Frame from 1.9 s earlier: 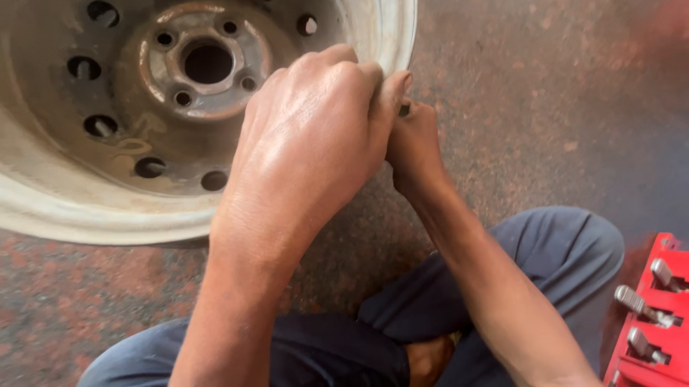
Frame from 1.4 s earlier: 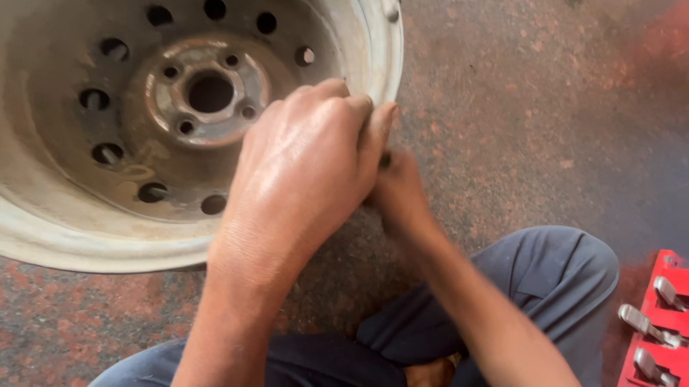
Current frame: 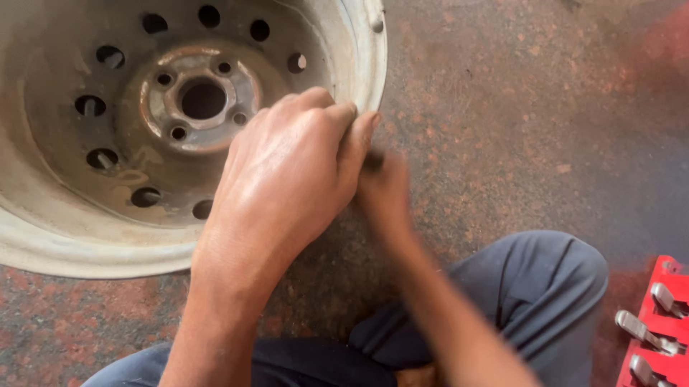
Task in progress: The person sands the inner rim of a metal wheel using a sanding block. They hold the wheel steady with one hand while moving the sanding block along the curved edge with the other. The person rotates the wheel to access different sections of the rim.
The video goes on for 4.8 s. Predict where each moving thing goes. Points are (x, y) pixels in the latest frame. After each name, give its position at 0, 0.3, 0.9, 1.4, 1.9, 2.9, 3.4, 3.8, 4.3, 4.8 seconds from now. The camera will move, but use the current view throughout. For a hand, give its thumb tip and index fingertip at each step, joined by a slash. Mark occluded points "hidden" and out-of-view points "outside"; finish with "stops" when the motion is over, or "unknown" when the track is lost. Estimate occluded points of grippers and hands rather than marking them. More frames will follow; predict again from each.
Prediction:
grey steel wheel rim: (201, 100) (200, 100) (190, 91) (185, 98) (194, 80) (217, 61) (246, 66) (265, 92) (245, 90) (232, 82)
dark sanding block with maroon sandpaper: (372, 161) (375, 151) (383, 141) (378, 149) (377, 149) (410, 134) (391, 145) (381, 176) (380, 123) (384, 110)
left hand: (369, 116)/(347, 133) (367, 118)/(343, 138) (373, 125)/(346, 143) (367, 122)/(343, 142) (373, 114)/(349, 127) (368, 132)/(325, 110) (346, 150)/(326, 138) (345, 199)/(306, 197) (385, 146)/(358, 124) (382, 143)/(353, 121)
right hand: (340, 148)/(340, 157) (338, 144)/(337, 166) (346, 132)/(342, 158) (348, 133)/(346, 152) (352, 134)/(348, 147) (413, 123)/(422, 125) (393, 133)/(394, 130) (382, 163)/(373, 157) (355, 120)/(361, 116) (350, 109)/(350, 105)

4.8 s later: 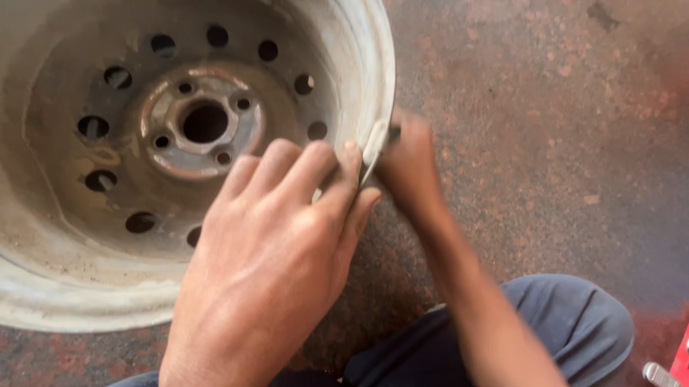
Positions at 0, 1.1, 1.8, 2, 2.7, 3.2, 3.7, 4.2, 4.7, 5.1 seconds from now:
grey steel wheel rim: (203, 123) (203, 117) (201, 117) (203, 115) (204, 124) (198, 128) (203, 127) (204, 129) (211, 135) (223, 127)
dark sanding block with maroon sandpaper: (392, 134) (386, 156) (387, 141) (394, 97) (395, 101) (389, 171) (394, 147) (390, 136) (381, 161) (393, 120)
left hand: (374, 195)/(345, 164) (371, 202)/(349, 167) (372, 203)/(350, 172) (374, 200)/(347, 181) (375, 214)/(351, 188) (385, 206)/(358, 189) (385, 205)/(361, 194) (383, 211)/(357, 190) (379, 217)/(362, 177) (381, 219)/(365, 184)
right hand: (355, 132)/(355, 127) (355, 156)/(363, 154) (356, 148)/(357, 143) (363, 108)/(356, 104) (369, 117)/(360, 112) (363, 154)/(363, 157) (362, 161)/(369, 159) (365, 144)/(366, 143) (359, 156)/(361, 154) (367, 133)/(365, 132)

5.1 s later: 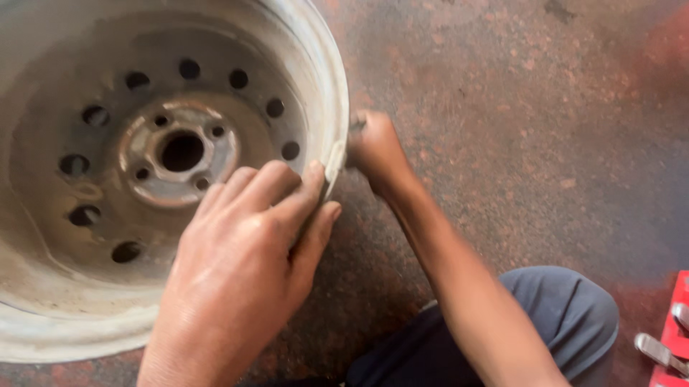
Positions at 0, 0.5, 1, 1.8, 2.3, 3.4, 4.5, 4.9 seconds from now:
grey steel wheel rim: (182, 152) (170, 157) (171, 158) (180, 164) (171, 165) (165, 160) (165, 175) (159, 186)
dark sanding block with maroon sandpaper: (355, 127) (355, 155) (355, 172) (351, 94) hidden hidden hidden hidden
right hand: (333, 142)/(331, 141) (328, 163)/(332, 162) (323, 184)/(322, 185) (326, 105)/(331, 94) (334, 200)/(323, 173) (338, 202)/(325, 169) (329, 241)/(319, 202) (342, 231)/(319, 187)

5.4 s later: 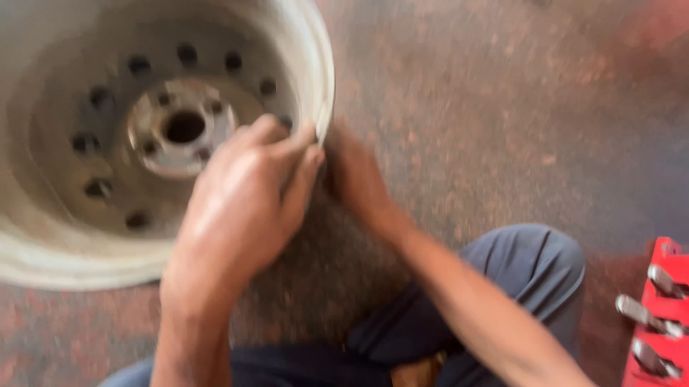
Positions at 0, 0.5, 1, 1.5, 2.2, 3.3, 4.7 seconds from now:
grey steel wheel rim: (184, 127) (175, 139) (167, 148) (155, 136) (147, 152) (166, 151) (212, 148)
left hand: (316, 158)/(310, 141) (319, 167)/(311, 158) (316, 167)/(308, 155) (312, 166)/(303, 161) (314, 163)/(301, 158) (320, 177)/(312, 166) (314, 176)/(284, 176)
right hand: (330, 158)/(315, 132) (331, 192)/(316, 160) (332, 204)/(314, 168) (323, 165)/(309, 135) (317, 203)/(316, 160) (325, 202)/(317, 169) (339, 211)/(330, 172)

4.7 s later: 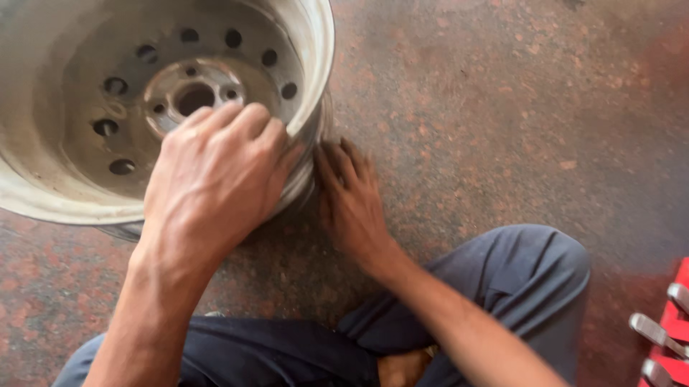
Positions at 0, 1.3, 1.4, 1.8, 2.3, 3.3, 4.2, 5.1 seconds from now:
grey steel wheel rim: (196, 102) (184, 72) (185, 82) (192, 74) (189, 83) (186, 68) (188, 85) (190, 74)
left hand: (293, 140)/(267, 139) (309, 117)/(294, 94) (312, 116)/(298, 93) (314, 117)/(300, 97) (312, 119)/(297, 103) (310, 105)/(298, 84) (316, 112)/(302, 89) (314, 119)/(302, 93)
right hand: (330, 187)/(320, 146) (319, 141)/(315, 109) (316, 168)/(313, 129) (324, 143)/(320, 106) (328, 151)/(316, 117) (318, 165)/(313, 128) (319, 180)/(313, 142) (329, 149)/(318, 115)

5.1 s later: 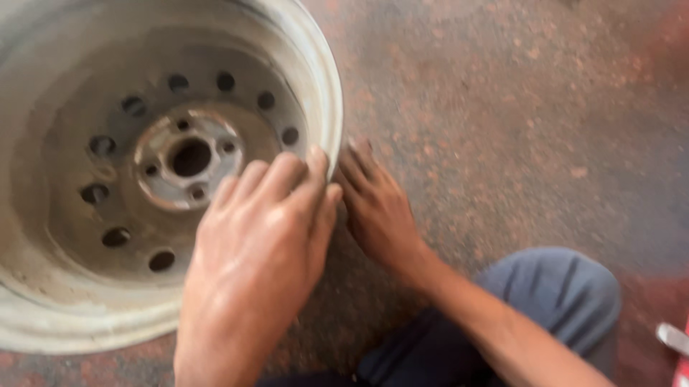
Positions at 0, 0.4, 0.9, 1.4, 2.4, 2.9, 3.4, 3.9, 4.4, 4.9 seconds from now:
grey steel wheel rim: (189, 158) (198, 144) (205, 144) (205, 154) (204, 159) (216, 165) (191, 169) (203, 145) (215, 150) (213, 161)
left hand: (335, 189)/(318, 156) (338, 196)/(321, 156) (334, 190)/(317, 147) (331, 192)/(314, 156) (334, 172)/(313, 163) (311, 211)/(301, 202) (323, 187)/(304, 162) (325, 186)/(316, 159) (332, 179)/(319, 148) (329, 177)/(316, 147)
right hand: (344, 187)/(330, 153) (355, 172)/(334, 132) (350, 175)/(335, 137) (336, 188)/(334, 145) (332, 170)/(324, 130) (346, 188)/(335, 147) (332, 197)/(321, 166) (342, 176)/(329, 143) (345, 179)/(331, 149) (343, 199)/(331, 173)

